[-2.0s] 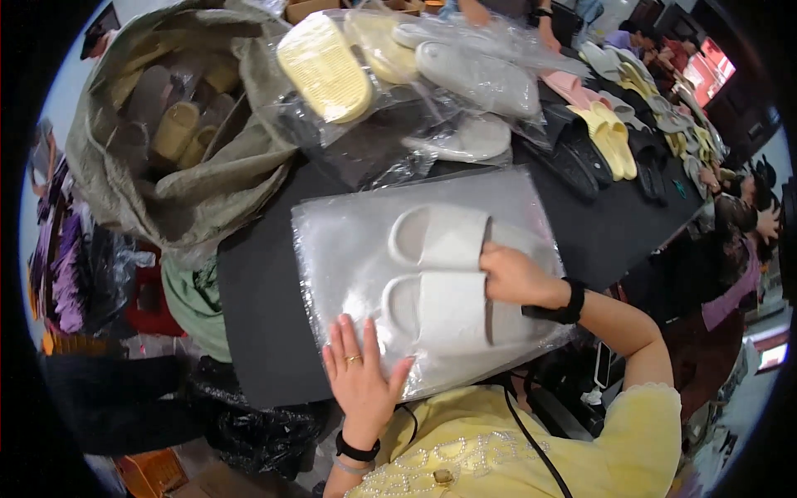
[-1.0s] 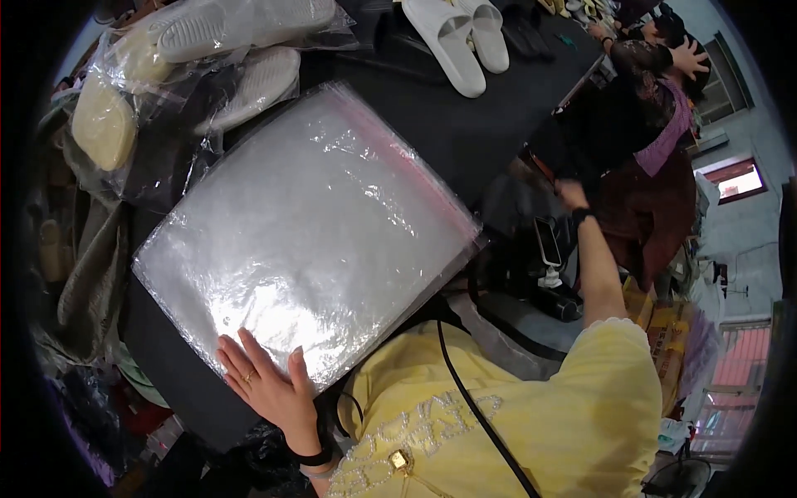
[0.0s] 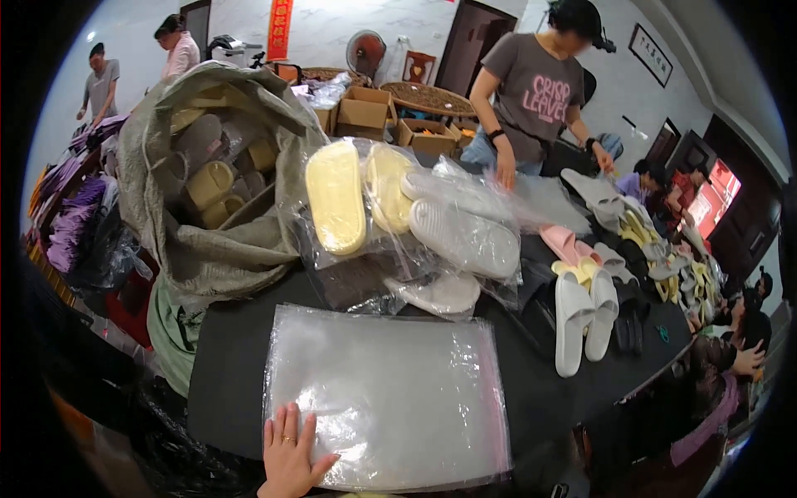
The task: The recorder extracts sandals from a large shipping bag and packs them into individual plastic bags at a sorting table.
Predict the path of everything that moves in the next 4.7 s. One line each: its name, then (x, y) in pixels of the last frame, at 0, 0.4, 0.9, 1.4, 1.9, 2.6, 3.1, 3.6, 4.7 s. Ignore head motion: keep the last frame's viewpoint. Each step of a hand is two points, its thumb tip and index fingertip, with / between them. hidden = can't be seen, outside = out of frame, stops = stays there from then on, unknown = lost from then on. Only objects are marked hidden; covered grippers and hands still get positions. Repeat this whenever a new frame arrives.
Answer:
pair of light grey ribbed sandals: (463, 224) (463, 224) (463, 224) (463, 224) (463, 224) (477, 215) (530, 239) (355, 377) (348, 371)
clear plastic bag: (467, 232) (467, 232) (467, 232) (467, 232) (467, 232) (475, 221) (540, 254) (378, 393) (380, 383)
left hand: (333, 458)/(310, 417) (330, 457)/(307, 416) (326, 450)/(303, 410) (325, 450)/(306, 412) (334, 449)/(309, 409) (338, 453)/(314, 415) (334, 453)/(310, 414) (320, 454)/(303, 425) (262, 433)/(272, 411)
right hand: (552, 232)/(556, 231) (574, 378)/(575, 381) (583, 476)/(581, 478) (599, 363)/(594, 351) (512, 294)/(507, 284) (471, 255)/(486, 213) (608, 280)/(590, 271) (483, 418)/(478, 407) (466, 387)/(448, 367)

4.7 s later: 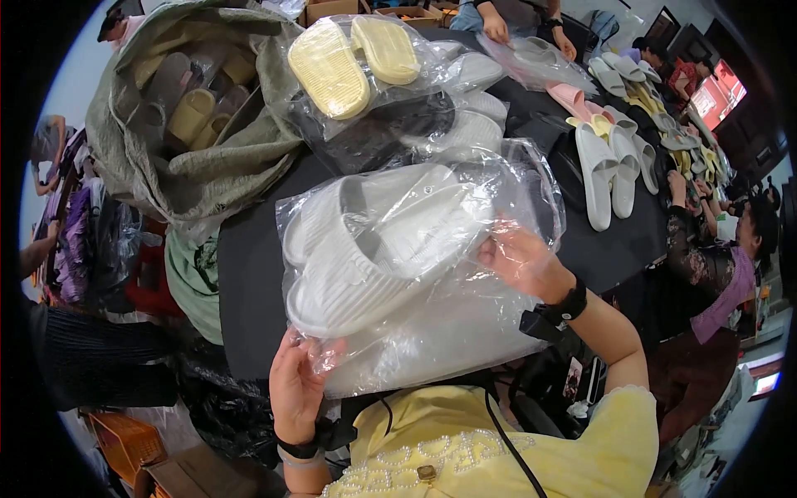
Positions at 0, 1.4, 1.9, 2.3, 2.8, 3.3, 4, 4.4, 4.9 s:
pair of light grey ribbed sandals: (380, 247) (370, 239) (407, 277) (413, 269) (409, 273) (526, 241) (359, 303) (535, 246) (421, 329)
clear plastic bag: (417, 249) (410, 245) (435, 282) (442, 272) (410, 277) (405, 271) (431, 258) stops
left hand: (305, 344)/(310, 315) (281, 344)/(287, 317) (315, 344)/(321, 335) (322, 341)/(334, 355) (375, 341)/(324, 304) (401, 347)/(340, 304) (390, 355)/(361, 318) (405, 353)/(340, 305) (378, 345)/(338, 303)
right hand: (510, 237)/(485, 219) (474, 214)/(472, 219) (509, 229)/(509, 221) (510, 215)/(514, 209) (448, 293)/(417, 255) (542, 251)/(528, 238) (382, 313)/(375, 294) (540, 245)/(543, 235) (441, 344)/(429, 329)

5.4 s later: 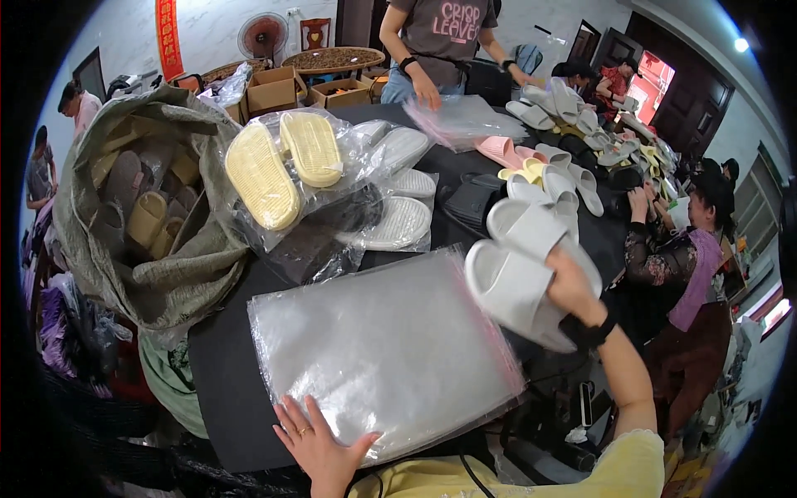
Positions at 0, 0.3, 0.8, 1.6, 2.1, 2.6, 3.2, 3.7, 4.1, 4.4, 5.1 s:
pair of light grey ribbed sandals: (533, 271) (560, 187) (540, 204) stops
left hand: (376, 437)/(304, 403) (378, 430)/(305, 395) (378, 432)/(310, 401) (362, 420)/(316, 397) stops
right hand: (540, 274)/(533, 251) (560, 185)/(566, 163) (394, 305)/(371, 316) (402, 285)/(378, 294) (404, 283)/(381, 291) (405, 284)/(382, 293) (409, 285)/(381, 274) (424, 266)/(396, 251) (416, 270)/(386, 269) (416, 270)/(390, 271) (416, 271)/(388, 275)

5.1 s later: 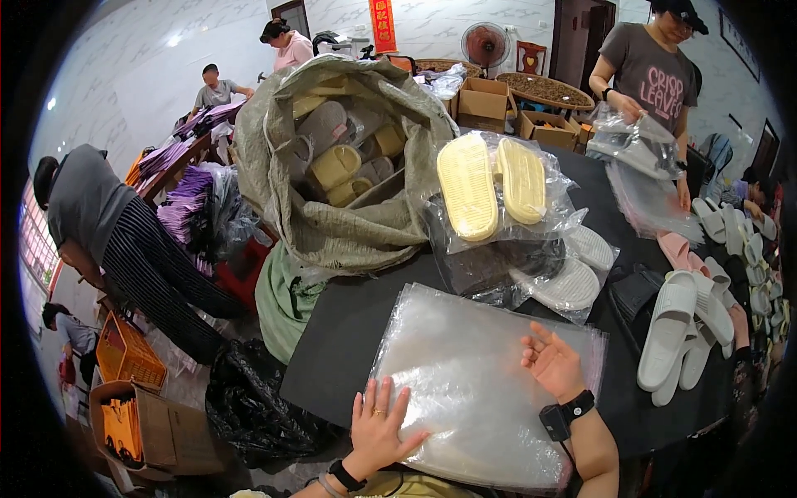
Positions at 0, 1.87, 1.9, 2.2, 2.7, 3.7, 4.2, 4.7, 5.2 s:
right hand: (557, 334)/(532, 325) (553, 335)/(528, 326) (552, 335)/(528, 325) (550, 336)/(526, 327) (552, 332)/(529, 325) (535, 348)/(512, 339) (539, 343)/(515, 336) (539, 343)/(516, 335) (533, 346)/(512, 338)

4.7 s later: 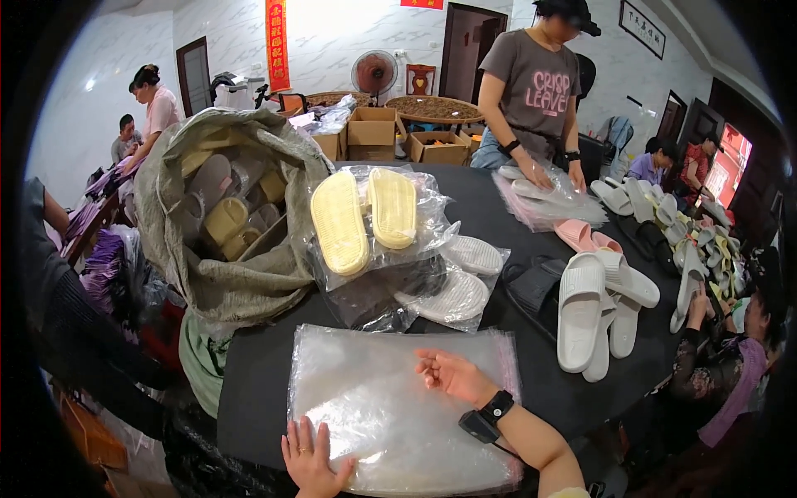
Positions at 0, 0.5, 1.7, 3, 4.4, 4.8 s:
pair of yellow slide sandals: (364, 218) (364, 218) (364, 218) (364, 218) (340, 194) (412, 377)
clear plastic bag: (369, 228) (369, 228) (369, 228) (369, 228) (339, 218) (433, 371)

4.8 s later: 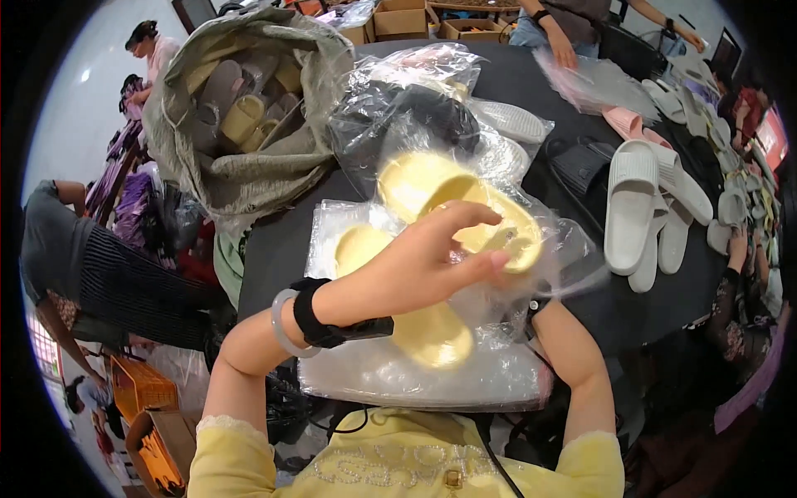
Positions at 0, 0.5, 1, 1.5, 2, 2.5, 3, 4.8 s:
pair of yellow slide sandals: (433, 253) (439, 269) (419, 312) (420, 310) (410, 302) (410, 302) (410, 302) (449, 289)
clear plastic bag: (461, 249) (470, 267) (447, 300) (441, 304) (439, 301) (426, 301) (426, 301) (413, 292)
left hand: (496, 264)/(493, 219) (342, 277)/(334, 265) (325, 332)/(308, 326) (377, 349)/(349, 305) (379, 354)/(341, 307) unknown
right hand: (459, 246)/(439, 228) (496, 247)/(463, 241) (489, 207)/(452, 215) (573, 195)/(538, 204) (554, 237)/(550, 233) (549, 339)/(530, 321) (583, 338)/(567, 340) (466, 306)/(460, 292)

